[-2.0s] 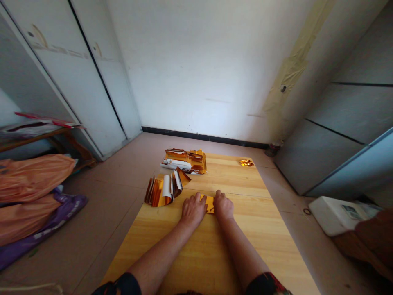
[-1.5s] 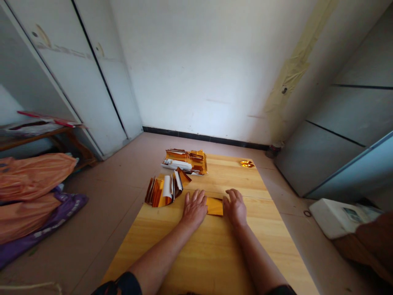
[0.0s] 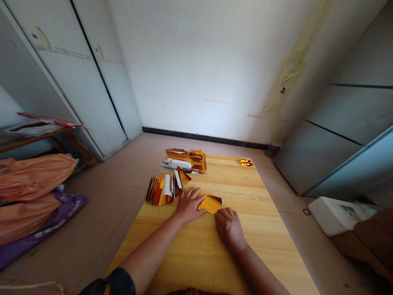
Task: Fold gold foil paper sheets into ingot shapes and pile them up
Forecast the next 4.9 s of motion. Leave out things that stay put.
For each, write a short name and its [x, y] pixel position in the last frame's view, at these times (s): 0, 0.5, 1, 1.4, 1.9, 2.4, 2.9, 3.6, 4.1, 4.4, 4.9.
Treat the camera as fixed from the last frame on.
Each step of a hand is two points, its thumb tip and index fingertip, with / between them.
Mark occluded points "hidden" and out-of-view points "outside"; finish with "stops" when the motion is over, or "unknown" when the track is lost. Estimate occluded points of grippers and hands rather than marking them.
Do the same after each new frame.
gold foil paper sheet: [211, 204] [210, 205] [210, 204] [211, 200] [211, 199] [210, 199] [210, 199] [209, 197] [213, 197] stops
left hand: [205, 211]/[206, 196] [197, 208]/[208, 194] [205, 213]/[207, 211] [204, 198]/[206, 201] [204, 196]/[205, 195] [204, 196]/[205, 194] [204, 197]/[203, 198] [206, 201]/[208, 201] [205, 205]/[212, 199] stops
right hand: [217, 217]/[215, 219] [217, 213]/[215, 216] [216, 212]/[216, 216] [218, 206]/[216, 207] [220, 199]/[220, 196] [220, 199]/[220, 198] [218, 200]/[218, 203] [215, 197]/[216, 200] [218, 198]/[217, 201] [213, 197]/[217, 200] [221, 198]/[218, 198]

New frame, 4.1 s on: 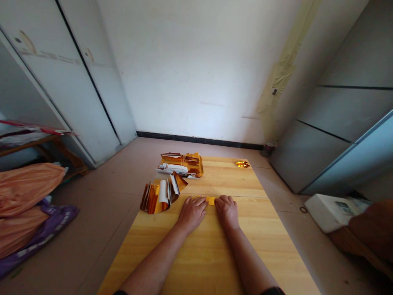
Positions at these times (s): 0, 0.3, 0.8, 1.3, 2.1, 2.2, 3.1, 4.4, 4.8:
left hand: [203, 210]/[210, 203] [204, 210]/[209, 203] [203, 210]/[209, 204] [205, 207]/[209, 205] [200, 201]/[203, 191] [199, 201]/[203, 191] [201, 206]/[205, 205] [202, 204]/[205, 205] [200, 201]/[201, 204]

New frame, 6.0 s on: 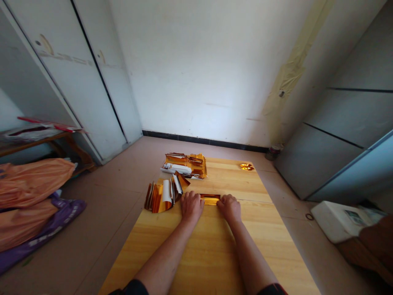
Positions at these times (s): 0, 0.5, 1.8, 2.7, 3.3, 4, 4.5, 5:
left hand: [202, 200]/[199, 200] [204, 200]/[204, 201] [201, 210]/[206, 209] [201, 209]/[206, 208] [202, 207]/[204, 208] [201, 212]/[204, 212] [199, 209]/[201, 209] [196, 208]/[202, 196]
right hand: [221, 202]/[222, 204] [219, 201]/[219, 201] [221, 202]/[218, 203] [212, 200]/[210, 201] [218, 200]/[218, 191] [220, 206]/[217, 203] [217, 208]/[215, 207] [214, 210]/[213, 206]

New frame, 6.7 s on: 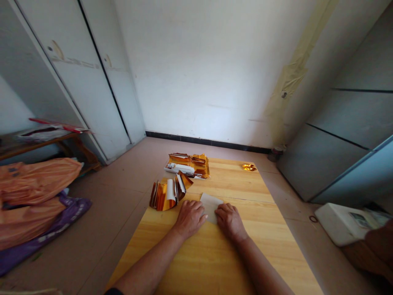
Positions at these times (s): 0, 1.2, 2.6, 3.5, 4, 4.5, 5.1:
right hand: [218, 213]/[215, 216] [213, 204]/[212, 192] [209, 210]/[209, 209] [215, 214]/[216, 211] [213, 210]/[216, 209] [213, 210]/[216, 209] [206, 208]/[203, 203]

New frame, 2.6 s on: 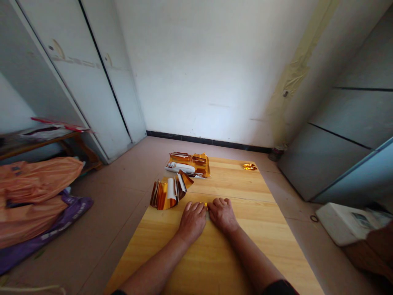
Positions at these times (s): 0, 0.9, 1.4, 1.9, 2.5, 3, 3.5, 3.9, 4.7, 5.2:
left hand: [205, 214]/[209, 207] [203, 215]/[209, 210] [203, 215]/[207, 212] [204, 217]/[208, 211] [203, 217]/[207, 211] [202, 216]/[207, 210] [203, 216]/[207, 211] [203, 217]/[210, 208] [208, 218]/[209, 212] [210, 216]/[212, 217]
right hand: [210, 209]/[209, 208] [216, 213]/[217, 211] [214, 209]/[216, 209] [214, 210]/[217, 208] [207, 208]/[204, 202] [207, 208]/[204, 201] [209, 208]/[206, 203] [221, 213]/[217, 207] [219, 218]/[215, 213] [219, 216]/[216, 214]

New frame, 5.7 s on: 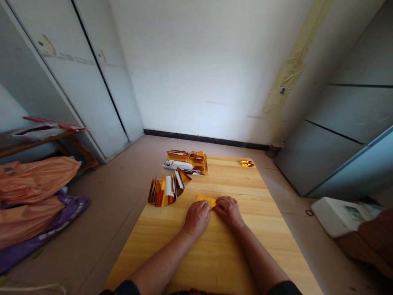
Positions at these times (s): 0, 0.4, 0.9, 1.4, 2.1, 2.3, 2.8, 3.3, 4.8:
left hand: [207, 210]/[209, 210] [206, 213]/[209, 214] [206, 217]/[212, 214] [206, 217]/[209, 218] [204, 205]/[204, 206] [202, 204]/[203, 207] [200, 211]/[204, 214] [196, 215]/[205, 216] [202, 212]/[203, 217]
right hand: [217, 206]/[216, 209] [217, 205]/[217, 207] [216, 206]/[216, 206] [219, 205]/[215, 206] [213, 214]/[210, 215] [211, 213]/[206, 210] [209, 214]/[204, 211] [211, 216]/[207, 217] [210, 218]/[207, 216]

